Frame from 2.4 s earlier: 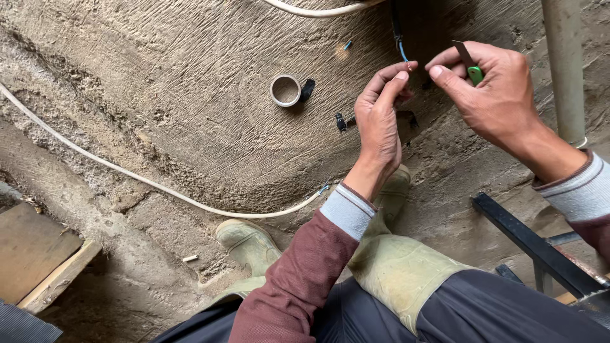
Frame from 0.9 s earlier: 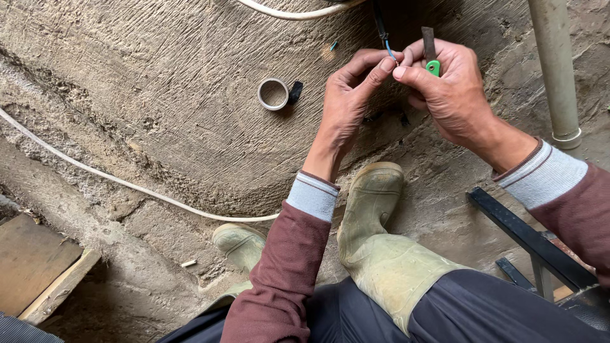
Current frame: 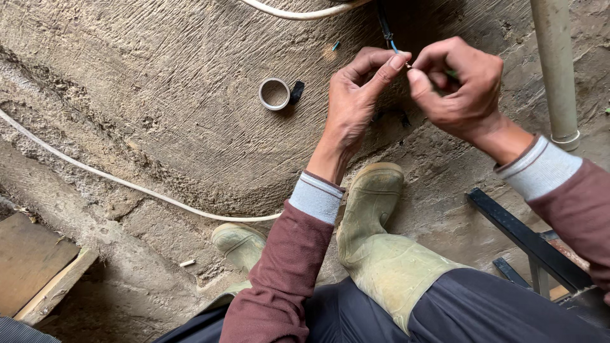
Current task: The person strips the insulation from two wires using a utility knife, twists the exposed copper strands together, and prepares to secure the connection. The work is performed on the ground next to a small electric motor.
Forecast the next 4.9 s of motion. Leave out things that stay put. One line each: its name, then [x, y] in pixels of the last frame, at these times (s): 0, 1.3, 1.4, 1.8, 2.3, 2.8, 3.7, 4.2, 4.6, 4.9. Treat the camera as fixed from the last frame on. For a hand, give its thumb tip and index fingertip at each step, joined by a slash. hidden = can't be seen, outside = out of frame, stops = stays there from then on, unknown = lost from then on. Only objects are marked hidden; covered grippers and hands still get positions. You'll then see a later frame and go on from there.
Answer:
green-handled utility knife: [451, 73] [434, 75] [428, 80] [459, 59] [453, 61] [454, 60] [454, 57] [457, 55] [456, 52] [454, 52]
short black cable with blue wire: [388, 35] [386, 32] [386, 33] [386, 32] [386, 33] [382, 16] [416, 43] [416, 38] stops
left hand: [398, 62]/[405, 59] [401, 55]/[404, 64] [398, 58]/[403, 60] [397, 55]/[404, 50] [400, 62]/[399, 48] [393, 63]/[406, 43] [412, 48]/[406, 41] stops
right hand: [412, 60]/[422, 62] [402, 59]/[421, 58] [405, 63]/[421, 61] [428, 55]/[427, 59] [413, 56]/[418, 61] [413, 57]/[419, 61] [416, 47]/[420, 54] [419, 38]/[423, 46] [423, 38]/[426, 42] [418, 36]/[421, 41]

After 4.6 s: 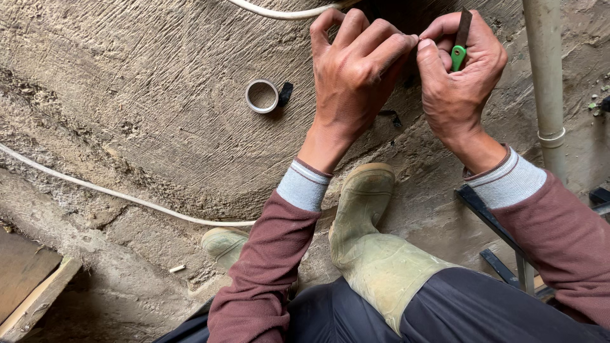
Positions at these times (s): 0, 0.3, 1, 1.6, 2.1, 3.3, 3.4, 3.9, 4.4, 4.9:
green-handled utility knife: [458, 51] [456, 52] [454, 46] [453, 47] [447, 50] [438, 50] [433, 70] [450, 24] [440, 29] [424, 48]
short black cable with blue wire: [418, 38] [415, 37] [412, 33] [412, 32] [413, 33] hidden hidden [410, 40] [403, 39] [401, 43]
left hand: [416, 50]/[412, 40] [413, 52]/[409, 39] [407, 42]/[405, 29] [408, 50]/[406, 35] [404, 45]/[403, 30] [394, 47]/[424, 21] [386, 48]/[411, 25] [396, 47]/[402, 27] [394, 46]/[399, 28] [392, 43]/[402, 29]
right hand: [423, 36]/[427, 41] [418, 34]/[422, 40] [420, 37]/[422, 35] [417, 33]/[419, 38] [420, 34]/[418, 42] [440, 54]/[447, 42] [430, 55]/[436, 39] [437, 26]/[424, 58] [409, 37]/[413, 54] [396, 49]/[411, 48]

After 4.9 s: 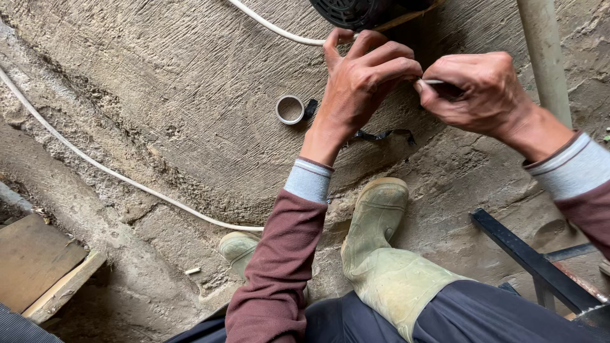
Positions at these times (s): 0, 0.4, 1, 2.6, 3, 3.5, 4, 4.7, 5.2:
green-handled utility knife: [437, 83] [459, 110] [428, 108] [428, 108] [428, 108] [430, 122] [413, 141] outside outside
short black cable with blue wire: [418, 80] [412, 77] [416, 69] [408, 87] stops
long white two-wire cable: [133, 183] [133, 183] [133, 183] [133, 183] [124, 169] [106, 171] [66, 148] outside [6, 153]
left hand: [412, 79]/[420, 70] [406, 74]/[412, 64] [410, 74]/[415, 59] [402, 66]/[415, 43] [337, 211]/[327, 203] [329, 239]/[329, 233] [269, 330]/[296, 255] outside outside
right hand: [415, 84]/[427, 85] [437, 106]/[452, 103] [425, 102]/[430, 89] [393, 135]/[398, 130] [422, 128]/[426, 117] [434, 125]/[443, 112] [412, 140]/[415, 127] outside/[386, 321] outside/[418, 284]

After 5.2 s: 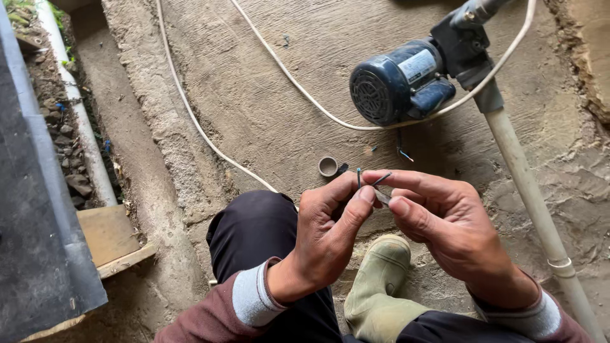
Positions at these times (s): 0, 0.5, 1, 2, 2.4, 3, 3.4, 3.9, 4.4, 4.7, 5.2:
green-handled utility knife: [384, 199] [397, 180] [402, 174] [412, 178] [411, 181] [411, 182] [409, 182] [416, 184] [409, 177] [410, 174] [414, 201]
long white two-wire cable: [202, 133] [229, 141] [223, 145] [217, 130] [214, 127] [212, 125] [210, 129] [200, 134] [169, 149] [164, 145] [188, 136]
left hand: [367, 193]/[381, 191] [383, 176]/[398, 172] [401, 172]/[405, 179] [402, 172]/[411, 177] [400, 179]/[407, 187] [400, 178]/[411, 181] [398, 180]/[414, 168] [403, 179]/[405, 190] [402, 179]/[405, 191] [404, 180]/[404, 191] [397, 192]/[403, 213]
right hand: [400, 205]/[374, 178] [414, 185]/[394, 163] [427, 179]/[409, 157] [427, 184]/[405, 163] [425, 186]/[406, 167] [426, 185]/[408, 170] [424, 186]/[405, 171] [433, 187]/[411, 168] [424, 180]/[406, 159] [426, 176]/[408, 158] [429, 189]/[408, 177]

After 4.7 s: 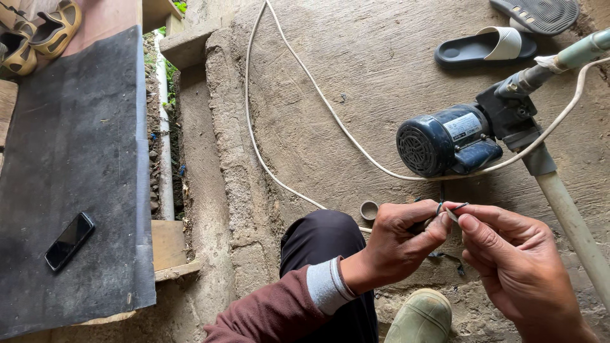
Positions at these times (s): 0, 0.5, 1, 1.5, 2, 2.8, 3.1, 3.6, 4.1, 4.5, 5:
green-handled utility knife: [454, 216] [454, 236] [499, 223] [489, 207] [510, 188] hidden hidden [415, 202] [472, 187] [497, 209] [506, 180]
long white two-wire cable: [261, 162] [278, 158] [280, 154] [288, 148] [310, 146] [280, 150] [285, 153] [263, 168] [279, 162] [280, 157] [279, 152]
small blue insulation piece: [416, 200] [416, 200] [416, 200] [416, 200] hidden hidden hidden hidden hidden [461, 203] [478, 182]
left hand: [448, 218]/[447, 231] [441, 227]/[446, 249] [451, 228]/[449, 240] [459, 234]/[459, 240] [436, 207]/[455, 215] [441, 196]/[460, 179] [436, 202]/[457, 185] [431, 196]/[452, 183] [414, 193]/[437, 180] [419, 201]/[444, 191] [421, 198]/[445, 189]
right hand: [470, 224]/[452, 207] [472, 233]/[451, 221] [473, 219]/[464, 208] [478, 211]/[466, 218] [482, 196]/[473, 193] [445, 238]/[437, 217] [422, 217]/[427, 217] [414, 213]/[411, 205] [453, 182]/[444, 180] [470, 205]/[461, 198] [498, 184]/[481, 185]

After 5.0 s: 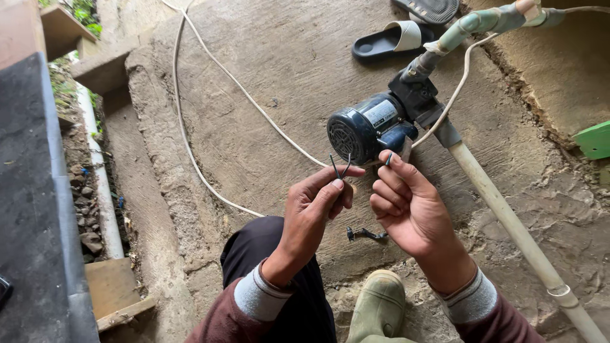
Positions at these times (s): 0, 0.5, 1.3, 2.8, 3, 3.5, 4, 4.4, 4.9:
green-handled utility knife: [406, 152] [405, 160] [418, 200] [404, 206] [405, 205] [404, 194] [381, 212] [389, 198] [397, 182]
long white two-wire cable: [193, 162] [199, 157] [183, 169] [193, 154] [196, 150] [192, 149] [179, 161] [178, 153] [176, 158]
small blue insulation piece: [389, 159] [390, 169] [385, 194] [375, 193] [375, 193] [369, 187] [369, 193] [358, 175] [367, 187]
left hand: [338, 181]/[358, 170] [340, 181]/[360, 170] [356, 198]/[369, 206] [370, 202]/[379, 213] [373, 202]/[381, 212] [364, 194]/[373, 203] [360, 196]/[362, 193] [346, 181]/[352, 177] [361, 192]/[363, 188]
right hand: [401, 157]/[388, 161] [399, 165]/[388, 168] [393, 198]/[393, 179] [378, 198]/[386, 181] [375, 199]/[384, 180] [373, 190]/[374, 177] [387, 192]/[382, 178] [390, 182]/[371, 176] [380, 183]/[373, 183]

